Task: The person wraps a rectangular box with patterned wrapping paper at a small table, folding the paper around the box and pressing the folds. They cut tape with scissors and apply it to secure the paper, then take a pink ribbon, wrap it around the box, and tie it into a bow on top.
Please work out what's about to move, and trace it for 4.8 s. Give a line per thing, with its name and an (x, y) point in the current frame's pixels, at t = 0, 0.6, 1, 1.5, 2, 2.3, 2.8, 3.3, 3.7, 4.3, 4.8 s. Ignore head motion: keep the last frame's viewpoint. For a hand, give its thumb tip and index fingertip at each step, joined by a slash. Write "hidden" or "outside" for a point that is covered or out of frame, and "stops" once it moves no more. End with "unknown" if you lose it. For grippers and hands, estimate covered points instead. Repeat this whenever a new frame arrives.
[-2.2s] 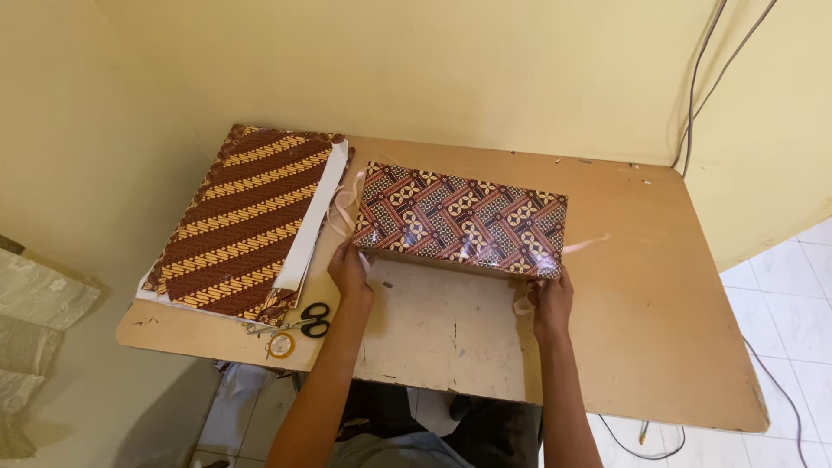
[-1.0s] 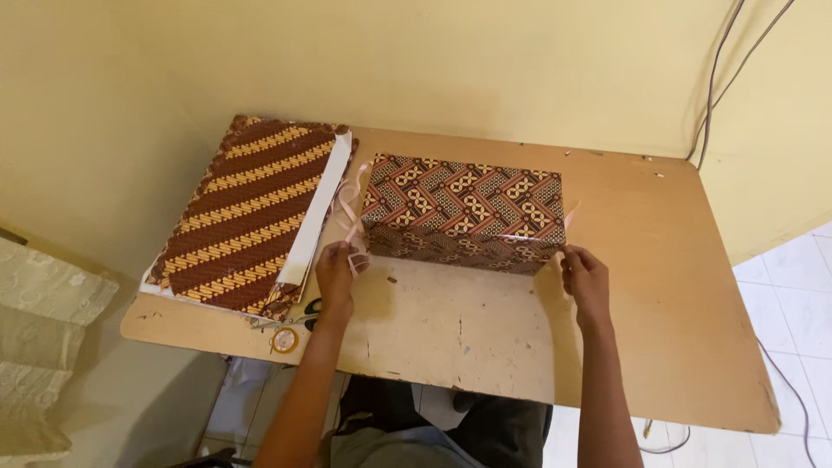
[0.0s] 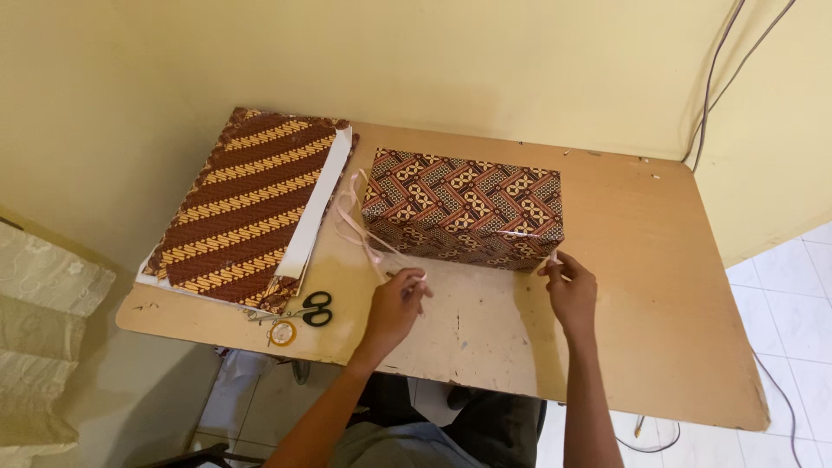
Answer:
box wrapped in patterned paper: (463, 208) (477, 198) (475, 208) (478, 210) (478, 210) (478, 210) (478, 210) (478, 210) (478, 210) (475, 213) (473, 216)
pink ribbon: (546, 261) (421, 219) (431, 283) (395, 285) (524, 277) (488, 268) (482, 262) (474, 257) (476, 256) (487, 265) (522, 279)
left hand: (424, 284)/(426, 276) (445, 250)/(454, 235) (469, 341)/(471, 326) (414, 300)/(398, 320) (404, 291)/(390, 274) (445, 310)/(429, 279) (424, 320)/(415, 307) (435, 332)/(428, 335) (506, 451)/(497, 455) (406, 276)/(416, 262) (421, 263)/(424, 255)
right hand: (550, 262)/(552, 253) (536, 243)/(552, 251) (546, 245)/(562, 240) (543, 276)/(544, 271) (508, 291)/(492, 294) (437, 273)/(433, 298) (423, 277)/(415, 281) (423, 261)/(417, 267) (424, 258)/(417, 265) (423, 272)/(416, 278) (481, 291)/(481, 306)

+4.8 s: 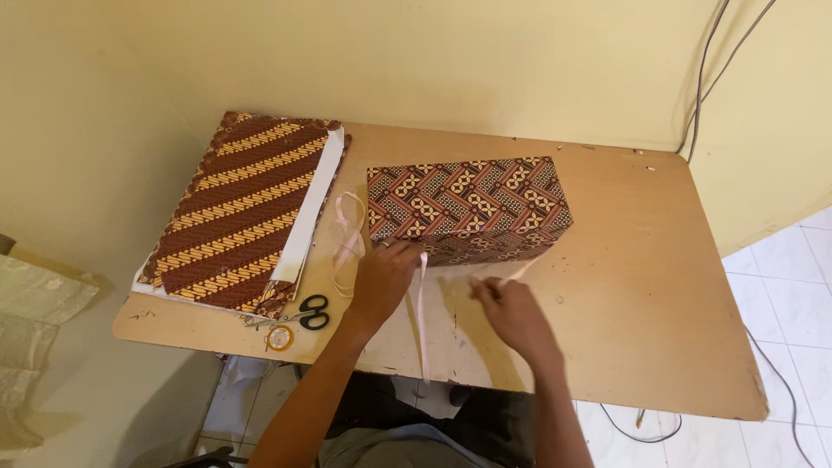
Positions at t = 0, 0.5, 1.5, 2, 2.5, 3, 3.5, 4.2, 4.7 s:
pink ribbon: (517, 273) (546, 285) (358, 272) (364, 145) (394, 147) stops
pink ribbon: (348, 241) (348, 241) (348, 241) (348, 241) (356, 234) (355, 231) (422, 245) (491, 239) (514, 242)
left hand: (416, 260)/(419, 251) (419, 266)/(420, 257) (326, 189)/(340, 195) (335, 93)/(344, 81) (362, 230)/(346, 222) (357, 236)/(355, 237) (423, 246)/(425, 251) (390, 213)/(397, 213) (345, 221)/(343, 222)
right hand: (477, 285)/(478, 300) (536, 313)/(526, 318) (567, 242)/(587, 228) (560, 239)/(568, 202) (490, 232)/(502, 206) (490, 233)/(499, 205) (414, 276)/(412, 245) (563, 253)/(553, 267) (697, 262)/(694, 259)

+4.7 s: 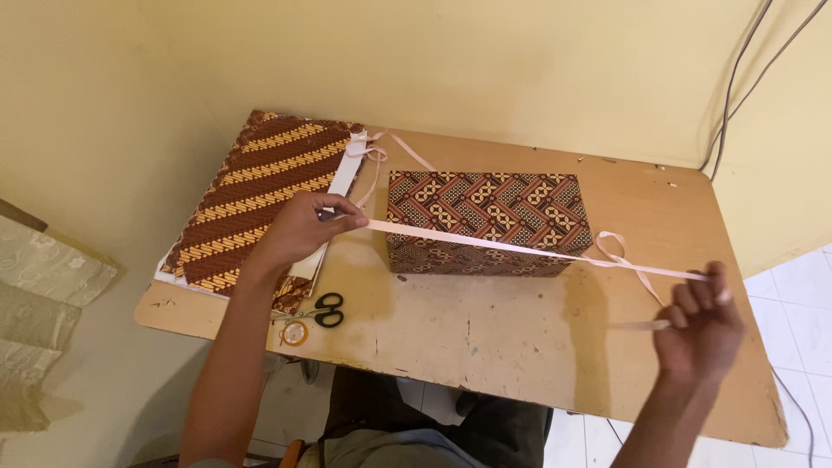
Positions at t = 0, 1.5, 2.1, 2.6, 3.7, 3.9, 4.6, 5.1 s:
pink ribbon: (533, 251) (534, 303) (523, 209) (532, 185) (492, 242) (488, 243) (475, 241) (474, 245)
left hand: (365, 222)/(362, 223) (447, 269)/(450, 264) (412, 159)/(407, 160) (436, 171)/(427, 174) (438, 172)/(429, 175) (442, 171)/(433, 177) (437, 199)/(437, 203) (456, 207)/(453, 207)
right hand: (717, 281)/(714, 278) (519, 302)/(526, 261) (553, 230)/(547, 229) (585, 201)/(581, 205) (522, 291)/(521, 289) (507, 303)/(501, 300) (475, 302)/(467, 302) (470, 312)/(462, 317)

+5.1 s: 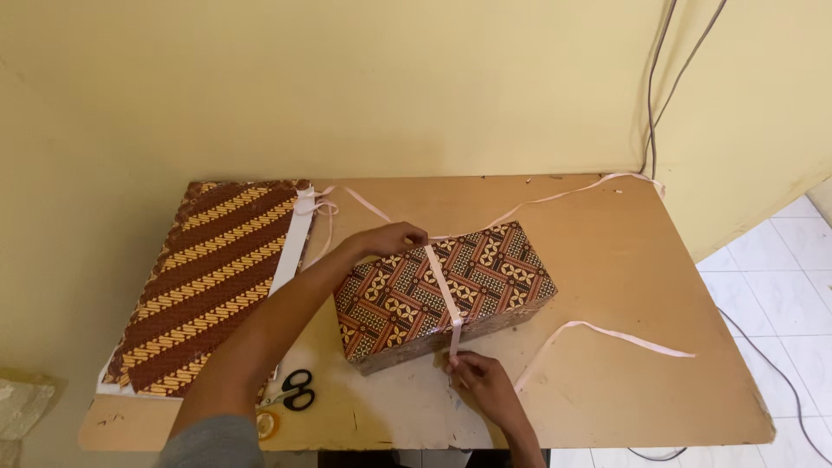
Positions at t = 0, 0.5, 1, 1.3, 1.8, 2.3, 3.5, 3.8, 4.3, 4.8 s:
box wrapped in patterned paper: (445, 295) (448, 298) (436, 331) (444, 342) (445, 313) (450, 290) (441, 290) (444, 293) (430, 286) (429, 298)
pink ribbon: (446, 292) (450, 296) (446, 318) (475, 303) (489, 275) (456, 253) (429, 246) (440, 259) (437, 266) (435, 282)
left hand: (424, 248)/(422, 248) (417, 263)/(431, 259) (403, 286)/(417, 285) (405, 298)/(420, 299) (411, 306)/(426, 308) (428, 309)/(443, 314) (469, 329)/(472, 340) (462, 329)/(463, 352) (440, 337)/(455, 348) (434, 349)/(435, 344)
right hand: (454, 359)/(447, 364) (459, 353)/(453, 367) (462, 375)/(460, 375) (489, 377)/(481, 377) (490, 324)/(498, 346) (459, 286)/(469, 300) (433, 260)/(443, 282) (438, 264)/(444, 290) (437, 290)/(440, 300) (439, 314)/(438, 301)

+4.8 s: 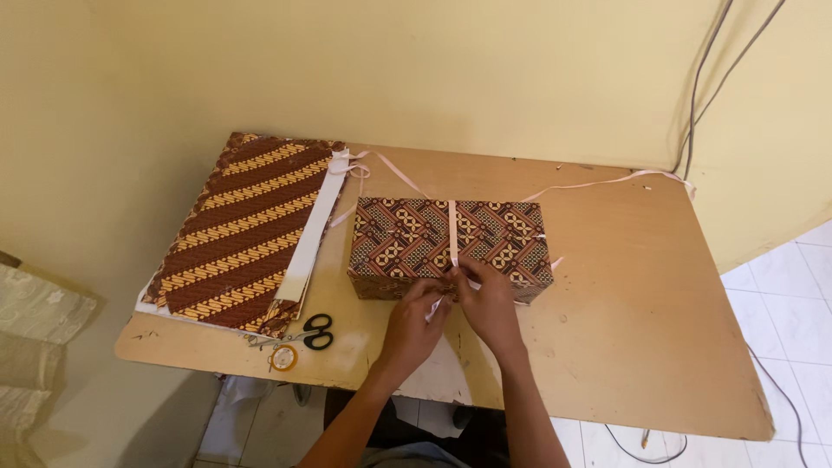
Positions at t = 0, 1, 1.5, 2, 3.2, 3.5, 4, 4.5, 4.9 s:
pink ribbon: (454, 241) (455, 247) (455, 253) (465, 259) (454, 262) (479, 263) (478, 263) (459, 261) (456, 260)
left hand: (447, 302)/(448, 299) (451, 291)/(450, 279) (449, 278)/(450, 271) (454, 285)/(456, 284) (452, 256)/(450, 257) (447, 254)/(447, 256) (461, 240)/(459, 243) stops
right hand: (455, 270)/(455, 259) (470, 322)/(471, 312) (456, 310)/(458, 292) (476, 300)/(479, 287) (477, 369)/(477, 343) (533, 371)/(530, 353) (499, 353)/(495, 335) (435, 361)/(434, 340) (458, 354)/(451, 345)

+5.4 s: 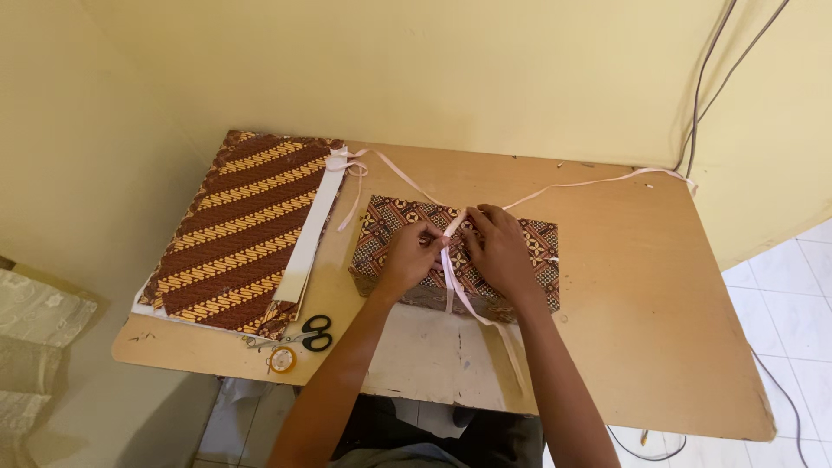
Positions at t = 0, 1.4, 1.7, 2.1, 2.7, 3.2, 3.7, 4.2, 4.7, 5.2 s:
box wrapped in patterned paper: (456, 256) (457, 248) (457, 248) (457, 248) (457, 248) (457, 248) (473, 246) (467, 253) stops
pink ribbon: (447, 257) (464, 239) (453, 254) (465, 250) (456, 245) (461, 241) (461, 234) (463, 234) (466, 248) (465, 255)
left hand: (448, 238)/(444, 241) (456, 229)/(453, 234) (460, 226)/(455, 227) (471, 215)/(467, 216) (477, 201)/(473, 199) (390, 205)/(376, 193) (396, 248)/(364, 225) (461, 257)/(457, 249) (470, 241)/(463, 245) (458, 231)/(459, 237)
right hand: (466, 228)/(470, 207) (464, 261)/(462, 248) (439, 305)/(435, 289) (465, 267)/(458, 256) (446, 278)/(443, 262) (460, 272)/(452, 259) (454, 273)/(446, 260) (455, 284)/(451, 267) (458, 292)/(455, 276) (460, 304)/(457, 287)

